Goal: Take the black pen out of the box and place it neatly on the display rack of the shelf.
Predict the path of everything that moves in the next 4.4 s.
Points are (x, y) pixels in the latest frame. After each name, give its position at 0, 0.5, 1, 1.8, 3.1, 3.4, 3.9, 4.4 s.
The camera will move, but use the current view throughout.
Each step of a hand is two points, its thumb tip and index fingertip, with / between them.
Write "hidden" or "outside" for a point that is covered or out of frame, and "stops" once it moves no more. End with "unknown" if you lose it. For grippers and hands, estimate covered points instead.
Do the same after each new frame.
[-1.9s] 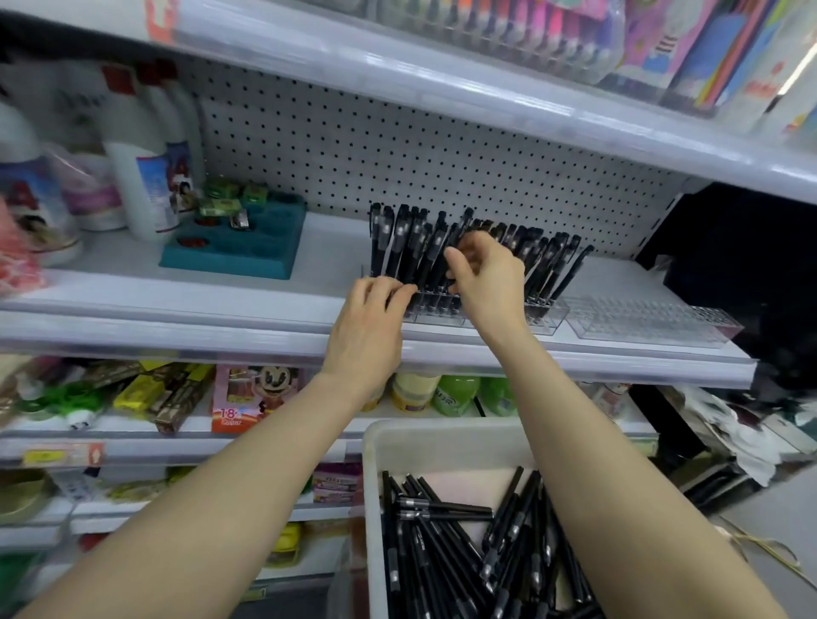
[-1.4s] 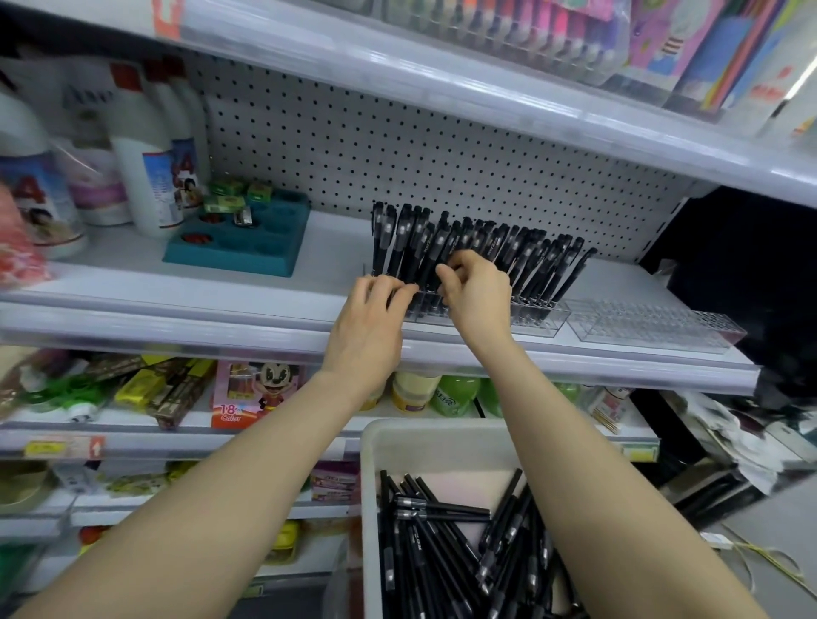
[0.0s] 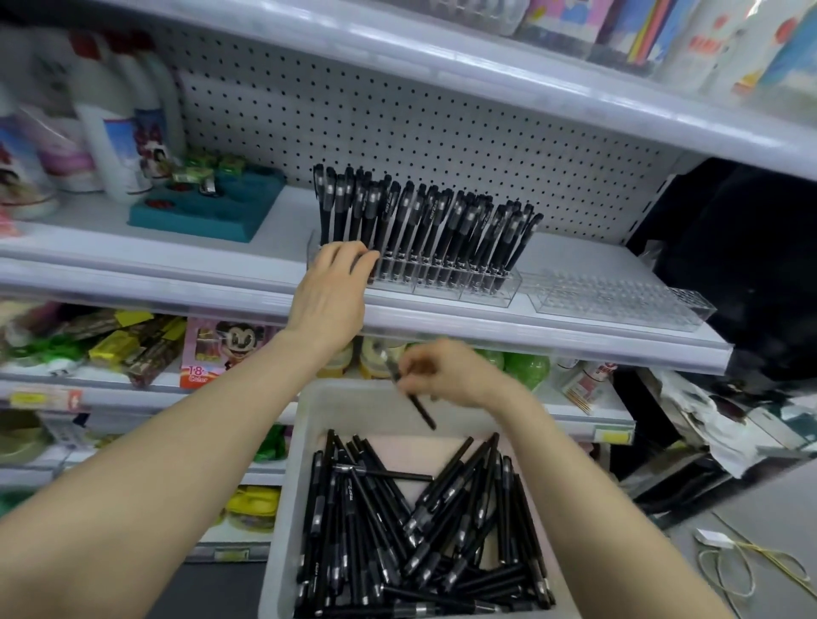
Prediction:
black pen: (410, 392) (414, 196) (405, 231) hidden hidden hidden hidden hidden
black pen: (383, 473) (383, 473) (383, 473) (383, 473) (447, 346) (456, 228) (420, 239) hidden
left hand: (345, 295)/(367, 250) (353, 295)/(368, 254) (351, 295)/(367, 254) (392, 394)/(401, 381) (393, 322)/(401, 279) (357, 302)/(377, 249) (357, 302)/(373, 255) (375, 308)/(388, 265)
right hand: (398, 385)/(402, 385) (412, 195)/(420, 206) (396, 231)/(401, 244) (426, 383)/(424, 388) (445, 354)/(446, 342) (458, 225)/(454, 237) (408, 231)/(411, 244) (431, 270)/(428, 269)

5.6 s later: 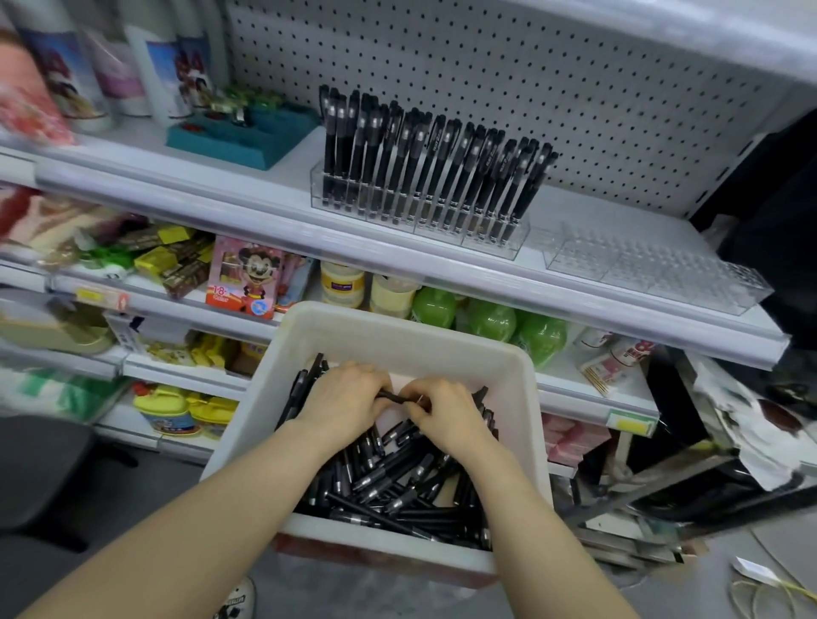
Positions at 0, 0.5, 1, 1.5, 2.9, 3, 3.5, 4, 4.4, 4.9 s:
black pen: (400, 400) (430, 301) (462, 128) (432, 174) hidden hidden hidden hidden hidden hidden
black pen: hidden hidden hidden hidden (411, 310) (422, 293) (447, 253) (457, 134) (444, 176) hidden
left hand: (392, 396)/(392, 390) (379, 259)/(391, 209) (357, 228)/(379, 175) (356, 238)/(377, 185) (399, 332)/(395, 333) (407, 325)/(400, 331) (414, 242)/(414, 210) (361, 234)/(380, 182) (362, 239)/(380, 184) (363, 243)/(385, 196)
right hand: (412, 406)/(399, 404) (428, 318)/(429, 311) (453, 134)/(455, 140) (418, 175)/(423, 188) (415, 300)/(422, 300) (426, 283)/(435, 283) (449, 261)/(451, 254) (457, 128)/(459, 135) (436, 167)/(441, 170) (446, 199)/(446, 195)

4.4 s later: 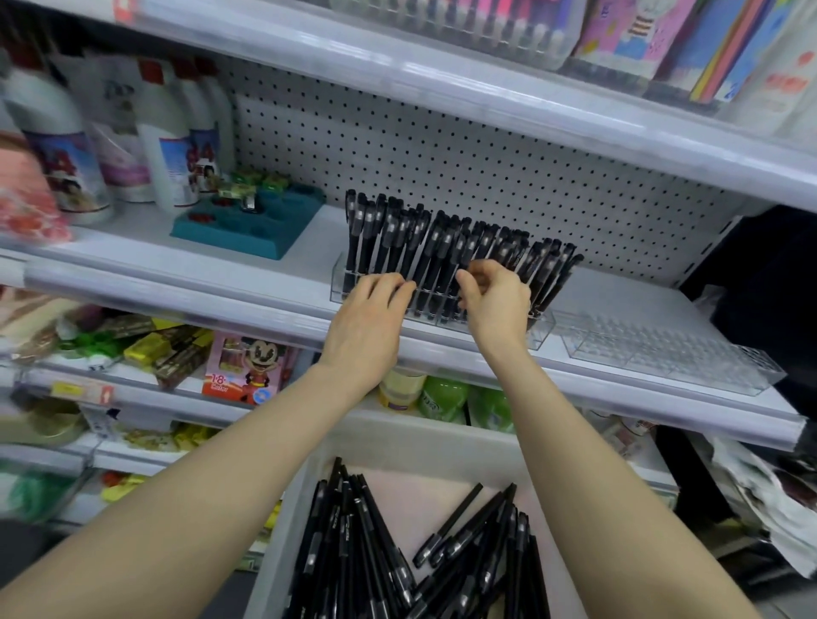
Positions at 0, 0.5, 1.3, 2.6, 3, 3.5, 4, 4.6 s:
black pen: hidden hidden hidden (501, 333) (506, 247) (491, 275) hidden hidden
left hand: (385, 336)/(404, 281) (390, 344)/(412, 296) (365, 503)/(388, 488) (437, 359)/(450, 317) (409, 330)/(427, 284) (406, 338)/(425, 289) (407, 379)/(419, 355) (375, 496)/(377, 471)
right hand: (464, 267)/(466, 267) (476, 301)/(474, 294) (454, 507)/(445, 499) (516, 320)/(516, 319) (509, 238)/(509, 237) (481, 268)/(482, 270) (490, 366)/(483, 364) (445, 509)/(437, 507)

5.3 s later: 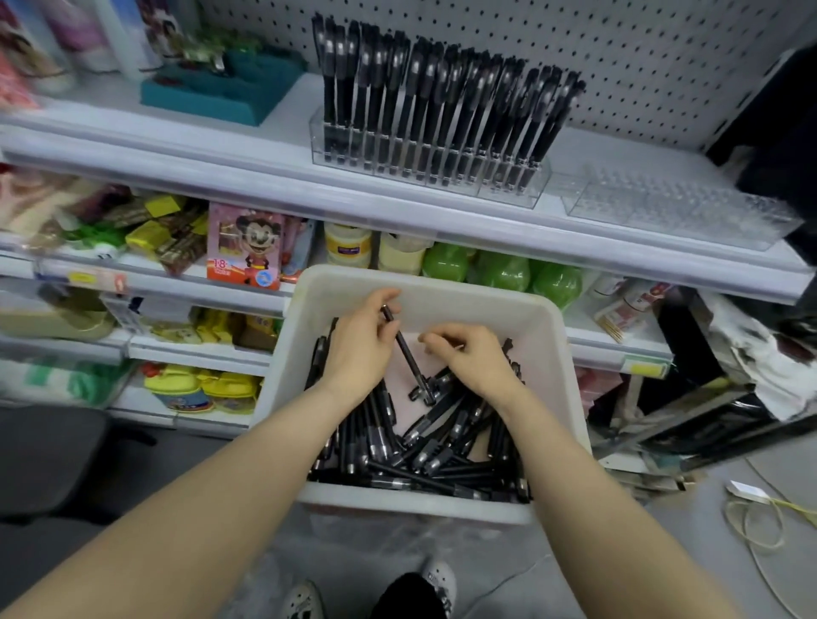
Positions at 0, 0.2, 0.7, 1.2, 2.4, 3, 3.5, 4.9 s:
black pen: (408, 356) (411, 344) (473, 257) (528, 70) hidden hidden hidden hidden
black pen: hidden hidden (386, 382) (386, 382) (386, 382) (386, 382) (393, 390) (525, 90)
left hand: (393, 323)/(397, 292) (398, 320)/(413, 299) (442, 267)/(450, 258) (398, 187)/(409, 131) (390, 310)/(405, 291) (375, 356)/(402, 338) (376, 356)/(390, 352) (424, 198)/(442, 146)
right hand: (426, 338)/(421, 343) (409, 351)/(408, 357) (484, 257)/(496, 239) (513, 75)/(513, 99) (443, 311)/(440, 297) (445, 368)/(433, 374) (442, 363)/(431, 370) (513, 83)/(514, 109)

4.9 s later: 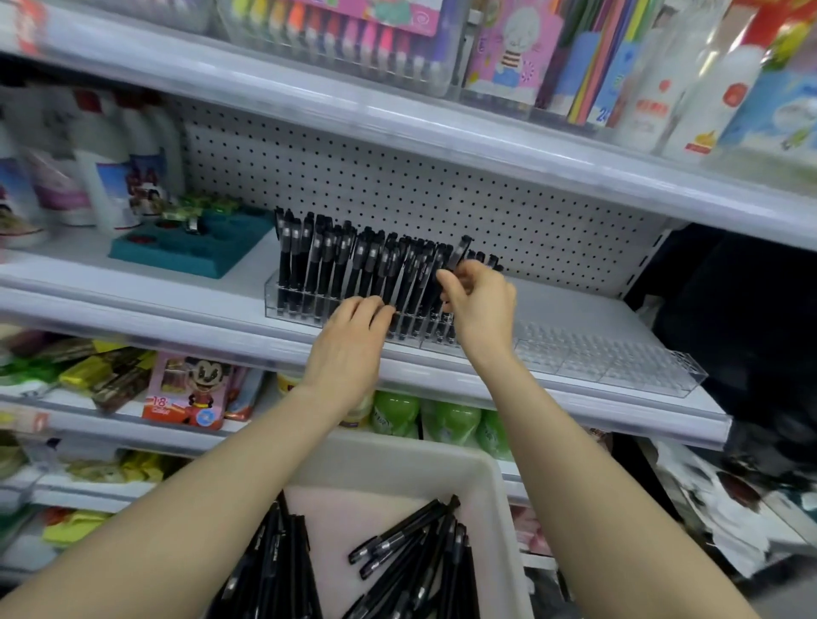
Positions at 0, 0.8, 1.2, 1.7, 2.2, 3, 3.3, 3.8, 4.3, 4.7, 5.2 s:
black pen: hidden hidden hidden hidden (335, 534) (442, 355) (482, 266) (460, 294) hidden hidden hidden
black pen: hidden hidden hidden hidden hidden (318, 571) (318, 571) (318, 571) (318, 571) (318, 571) (329, 544)
left hand: (369, 352)/(385, 307) (362, 359)/(373, 322) (317, 497)/(327, 475) (321, 515)/(320, 506) (316, 472)/(336, 460) (390, 377)/(404, 351) (356, 349)/(379, 300) (352, 351)/(374, 305) (348, 395)/(366, 368) (317, 513)/(313, 499) (324, 520)/(321, 501)
right hand: (442, 267)/(445, 284) (437, 337)/(436, 324) (390, 495)/(379, 490) (384, 527)/(372, 527) (343, 515)/(342, 525) (437, 362)/(444, 360) (471, 275)/(476, 275) (442, 305)/(444, 315) (417, 387)/(415, 380) (375, 524)/(371, 526) (373, 526)/(365, 529)

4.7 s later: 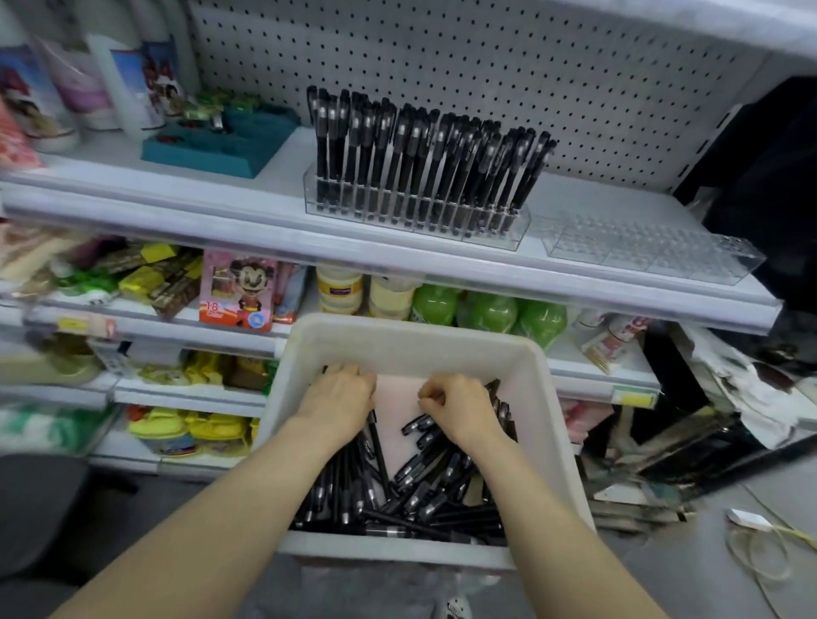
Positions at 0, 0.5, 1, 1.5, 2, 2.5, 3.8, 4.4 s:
black pen: (378, 453) (386, 425) (395, 394) (496, 267) (521, 158) (508, 185) hidden hidden
black pen: hidden hidden hidden hidden hidden hidden (388, 406) (437, 346)
left hand: (372, 393)/(367, 384) (379, 400)/(374, 385) (399, 346)/(400, 334) (421, 240)/(436, 194) (408, 249)/(428, 198) (404, 249)/(431, 197) (375, 343)/(382, 345) (395, 310)/(407, 309)
right hand: (425, 401)/(421, 404) (422, 405)/(415, 407) (398, 389)/(399, 379) (494, 262)/(499, 262) (521, 154)/(520, 164) (504, 183)/(502, 196) (406, 372)/(405, 390) (453, 359)/(450, 362)

